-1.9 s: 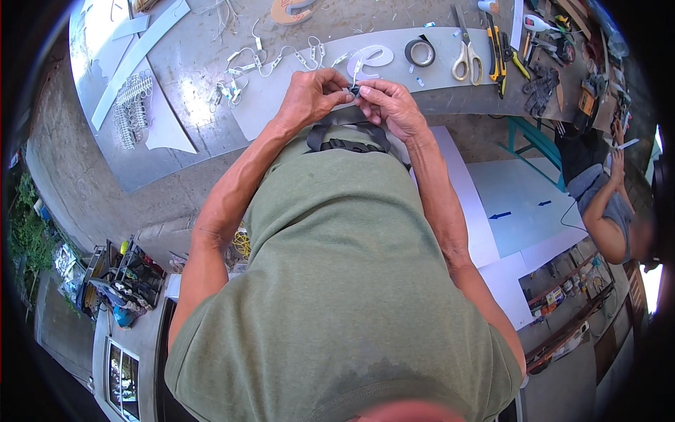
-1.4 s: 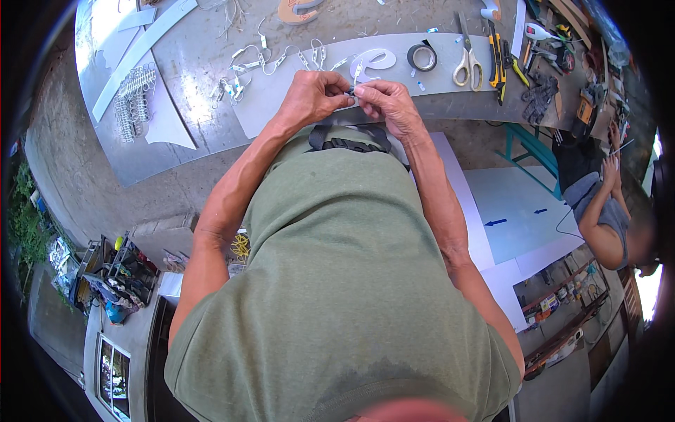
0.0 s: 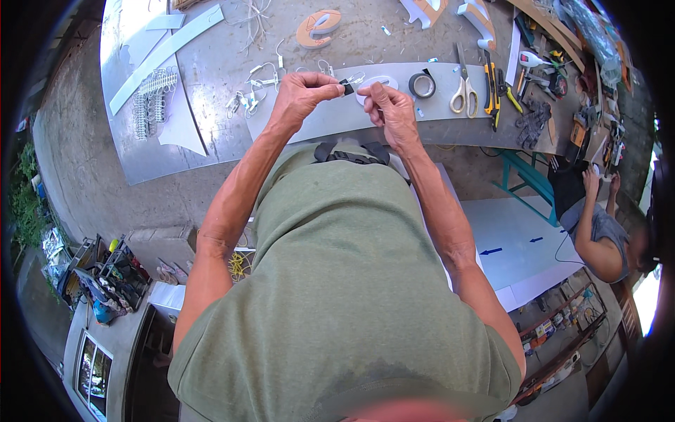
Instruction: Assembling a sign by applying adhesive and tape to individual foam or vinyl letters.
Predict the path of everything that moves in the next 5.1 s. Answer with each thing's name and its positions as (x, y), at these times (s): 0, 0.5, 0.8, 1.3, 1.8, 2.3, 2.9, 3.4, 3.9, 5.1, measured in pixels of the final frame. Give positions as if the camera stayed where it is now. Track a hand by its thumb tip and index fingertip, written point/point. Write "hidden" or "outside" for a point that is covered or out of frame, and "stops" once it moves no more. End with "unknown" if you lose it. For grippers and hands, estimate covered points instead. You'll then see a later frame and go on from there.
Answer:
white wired LED module string: (355, 81) (316, 70) (321, 70) (325, 74) (328, 79) (322, 78) (325, 80) stops
small piece of black electrical tape: (347, 88) (338, 96) (341, 96) (343, 100) (342, 109) (338, 107) (338, 104) (340, 106) (334, 105) (337, 113)
left hand: (341, 90)/(339, 86) (331, 100)/(329, 96) (335, 99)/(329, 95) (335, 104)/(333, 99) (335, 109)/(334, 108) (331, 108)/(329, 107) (338, 113)/(334, 110) (332, 110)/(334, 107) (325, 104)/(329, 103) (331, 110)/(330, 111)
right hand: (371, 89)/(361, 88) (346, 98)/(335, 85) (347, 99)/(342, 92) (348, 101)/(342, 95) (348, 107)/(339, 101) (343, 106)/(340, 100) (344, 103)/(340, 98) (344, 105)/(339, 99) (343, 103)/(334, 98) (344, 110)/(340, 106)

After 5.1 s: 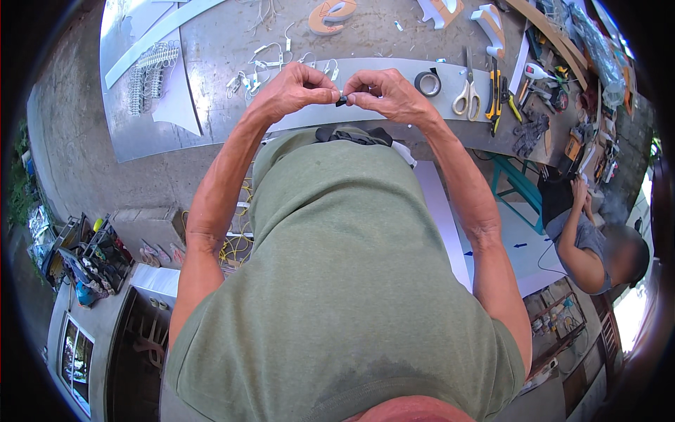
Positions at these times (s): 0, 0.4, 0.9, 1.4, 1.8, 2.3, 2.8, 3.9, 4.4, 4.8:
white wired LED module string: (333, 71) (336, 71) (346, 75) (348, 80) (349, 80) (344, 75) (349, 77) (348, 82) stops
small piece of black electrical tape: (342, 101) (344, 104) (351, 102) (353, 103) (360, 101) (366, 96) (369, 101) (363, 100) (365, 101) (360, 103)
left hand: (336, 98)/(335, 99) (342, 99)/(335, 98) (343, 97)/(343, 100) (348, 99)/(347, 102) (347, 98)/(352, 100) (355, 106)/(356, 99) (364, 108)/(357, 103) (362, 108)/(358, 106) (358, 113)/(350, 105) (355, 112)/(349, 103)
right hand: (350, 100)/(345, 95) (347, 97)/(348, 99) (356, 95)/(356, 96) (359, 100)/(358, 99) (363, 109)/(359, 97) (365, 103)/(363, 99) (365, 108)/(372, 92) (370, 113)/(373, 105) (371, 113)/(371, 106) (369, 114)/(368, 107)

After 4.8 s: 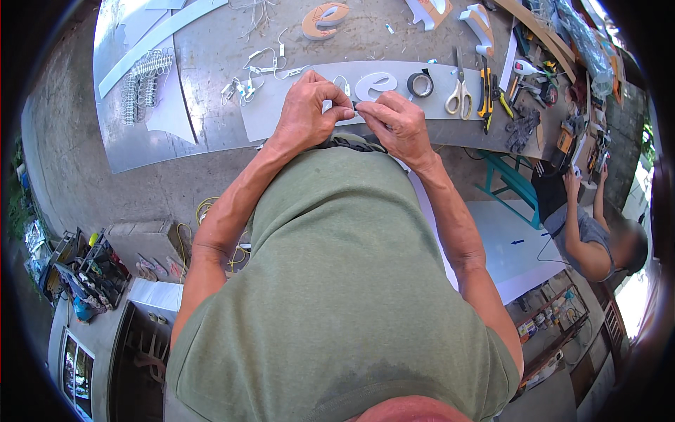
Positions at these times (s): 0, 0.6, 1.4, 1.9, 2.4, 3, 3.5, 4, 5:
white wired LED module string: (345, 85) (344, 87) (348, 122) (346, 123) (347, 127) (345, 120) (350, 119) (346, 119) (346, 127)
small piece of black electrical tape: (355, 105) (356, 111) (357, 114) (354, 114) (353, 117) (355, 113) (358, 112) (355, 114) (357, 121)

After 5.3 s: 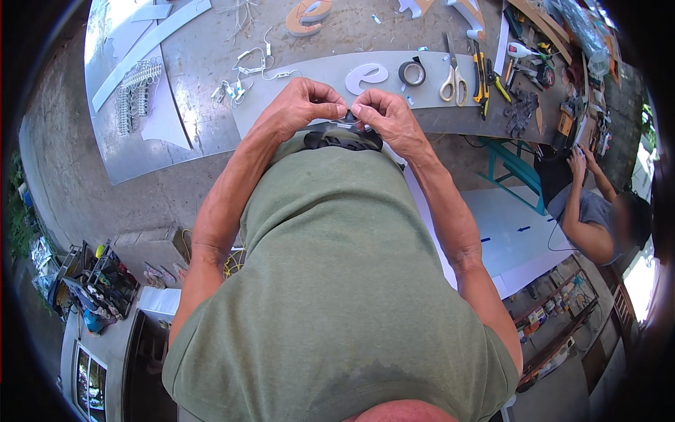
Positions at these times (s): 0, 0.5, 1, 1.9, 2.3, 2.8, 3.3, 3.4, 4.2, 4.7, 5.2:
small piece of black electrical tape: (349, 115) (348, 113) (350, 116) (352, 115) (350, 114) (350, 110) (355, 104) stops
left hand: (343, 115)/(341, 112) (336, 111)/(339, 110) (343, 112)/(342, 112) (342, 110)/(344, 112) (339, 107)/(344, 110) (344, 109)/(345, 112) (348, 110)/(348, 102) (350, 109)/(349, 103) (353, 109)/(350, 101) (350, 104)/(346, 107) (352, 107)/(348, 107)
right hand: (354, 109)/(354, 113) (358, 121)/(351, 108) (358, 119)/(351, 103) (359, 120)/(352, 107) (356, 117)/(352, 104) (358, 116)/(354, 105) (355, 112)/(360, 110) (356, 110)/(362, 111) (362, 112)/(364, 111) (363, 108)/(371, 105) (366, 110)/(365, 100)

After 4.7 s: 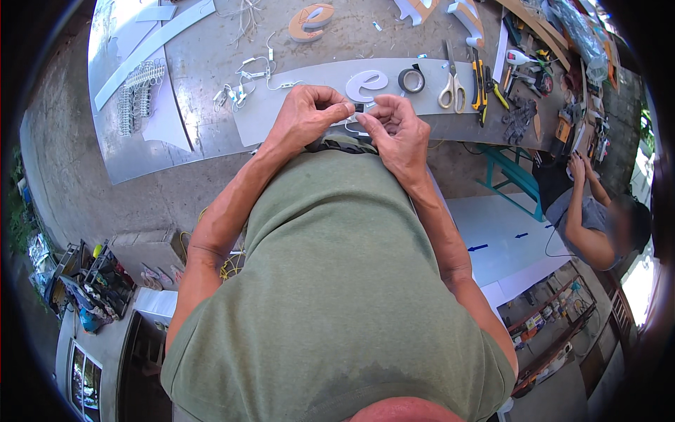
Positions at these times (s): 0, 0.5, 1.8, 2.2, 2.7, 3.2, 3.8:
small piece of black electrical tape: (360, 108) (358, 107) (363, 115) (359, 120) (358, 121) (362, 118) (364, 124)
left hand: (350, 110)/(346, 113) (352, 113)/(348, 113) (354, 121)/(358, 111) (349, 118)/(349, 115) (351, 120)/(349, 116) (357, 122)/(354, 118) (356, 124)/(355, 120)

